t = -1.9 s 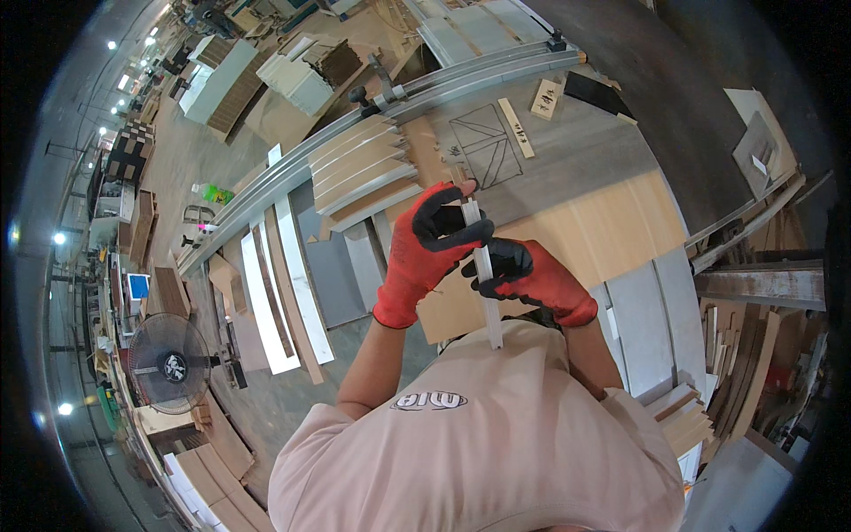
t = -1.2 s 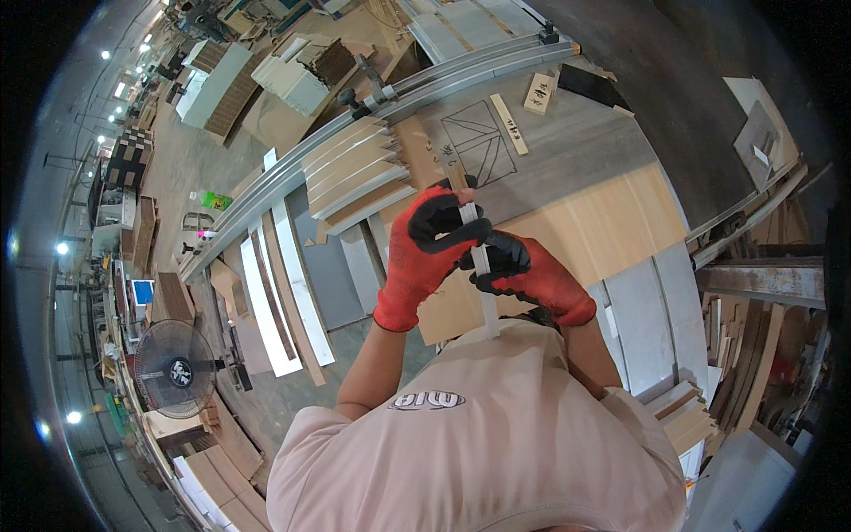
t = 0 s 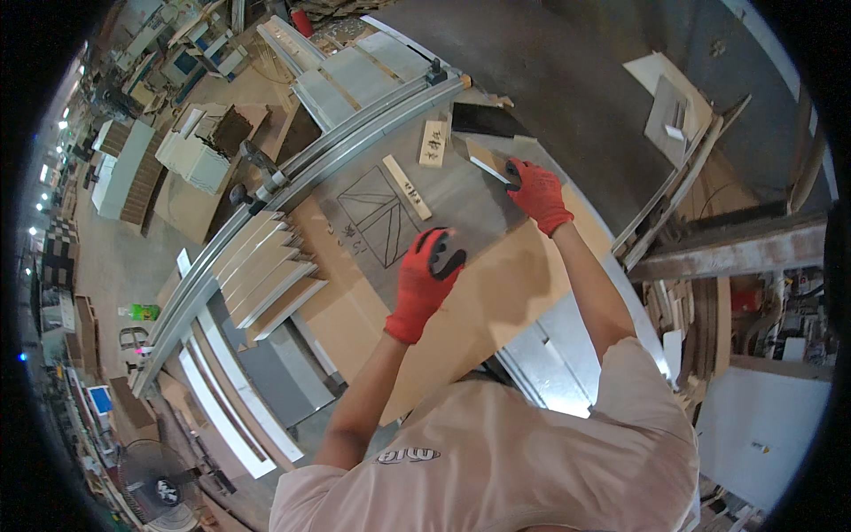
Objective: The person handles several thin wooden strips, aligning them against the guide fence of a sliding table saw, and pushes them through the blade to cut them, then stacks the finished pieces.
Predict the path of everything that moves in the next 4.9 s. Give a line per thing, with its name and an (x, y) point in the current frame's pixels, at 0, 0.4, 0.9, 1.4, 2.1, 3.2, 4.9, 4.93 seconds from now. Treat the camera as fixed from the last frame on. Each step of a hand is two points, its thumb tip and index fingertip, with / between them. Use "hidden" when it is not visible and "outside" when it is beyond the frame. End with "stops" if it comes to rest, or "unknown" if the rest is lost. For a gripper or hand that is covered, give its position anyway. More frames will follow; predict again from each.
thin wooden strip with white edge: (505, 173) (500, 147) (506, 146) (502, 143) stops
left hand: (459, 260)/(449, 232) (490, 168)/(492, 150) (486, 158)/(489, 140) (484, 161)/(485, 142) (357, 126)/(334, 123) (354, 124)/(332, 120) (400, 233)/(361, 211) (403, 242)/(364, 221)
right hand: (509, 192)/(512, 161) (512, 163)/(510, 138) (552, 150)/(563, 160) (506, 157)/(513, 138) (498, 152)/(496, 143) (492, 152)/(494, 139) (525, 154)/(548, 126) (525, 156)/(547, 127)

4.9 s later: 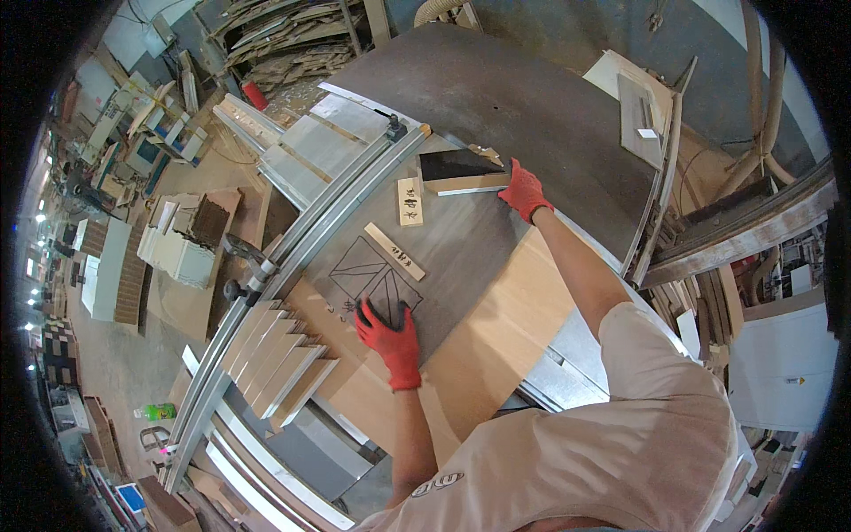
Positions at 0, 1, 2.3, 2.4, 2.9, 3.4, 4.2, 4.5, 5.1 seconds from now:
thin wooden strip with white edge: (469, 185) (566, 320) (655, 393) (655, 393) hidden hidden hidden hidden hidden
thin wooden strip with white edge: (304, 392) (304, 392) (304, 392) (304, 392) (304, 392) (307, 384) (366, 411) (380, 447) (432, 369)
left hand: (404, 307)/(362, 295) (395, 327)/(364, 320) (401, 328)/(372, 319) (409, 334)/(382, 322) (309, 409)/(298, 413) (279, 403)/(276, 404) (392, 450)/(370, 437) (371, 446)/(331, 415) (402, 383)/(366, 357)
right hand: (499, 192)/(513, 159) (570, 341)/(584, 329) (641, 374)/(640, 370) (629, 369)/(627, 358) (440, 389)/(426, 376) (331, 368)/(332, 346) (368, 404)/(356, 391) (395, 453)/(375, 429) (449, 375)/(440, 338)

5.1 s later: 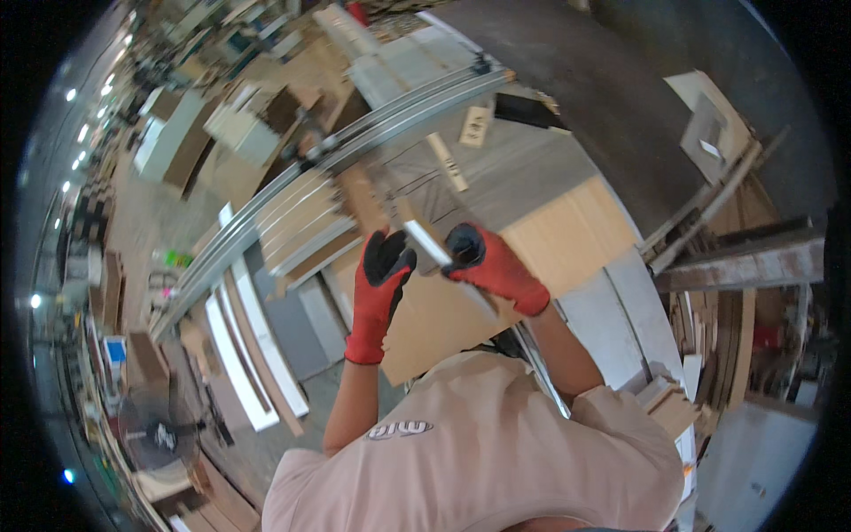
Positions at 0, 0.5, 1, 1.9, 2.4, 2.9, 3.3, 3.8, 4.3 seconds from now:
thin wooden strip with white edge: (440, 254) (540, 144) (544, 137) stops
sliding saw table with fence and jig board: (463, 203) (463, 203) (463, 203) (463, 203) (454, 215) (448, 214) (447, 212) (452, 210) (461, 209)
left hand: (409, 262)/(387, 232) (521, 183)/(521, 160) (526, 148)/(527, 132) (522, 143)/(521, 129) (404, 107)/(383, 102) (401, 109)/(382, 106) (400, 106)/(381, 103) (400, 106)/(381, 101) (408, 106)/(386, 101)
right hand: (454, 273)/(459, 237) (541, 155)/(540, 130) (585, 148)/(593, 155) (534, 141)/(535, 132) (532, 143)/(533, 135) (532, 143)/(533, 136) (528, 140)/(530, 135) (533, 142)/(532, 135) (536, 142)/(538, 135)

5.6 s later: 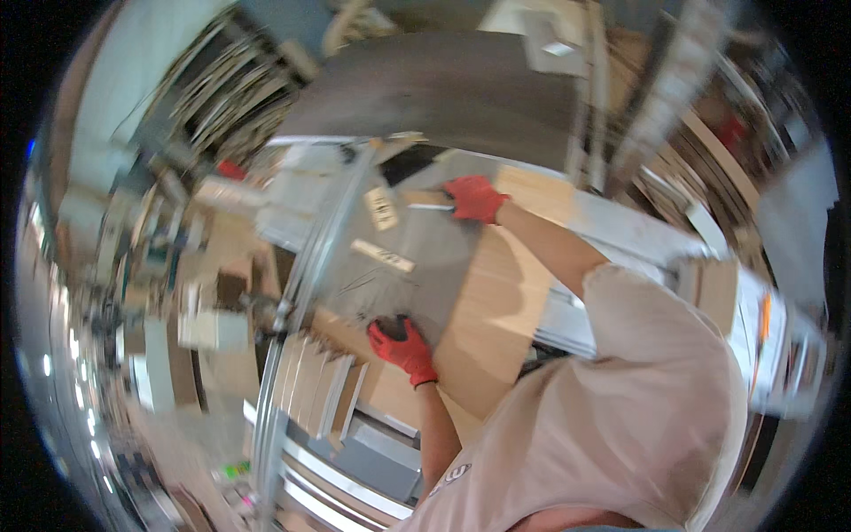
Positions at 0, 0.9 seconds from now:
thin wooden strip with white edge: (441, 201) (686, 308)
right hand: (456, 214)/(446, 191) (680, 319)/(696, 312)

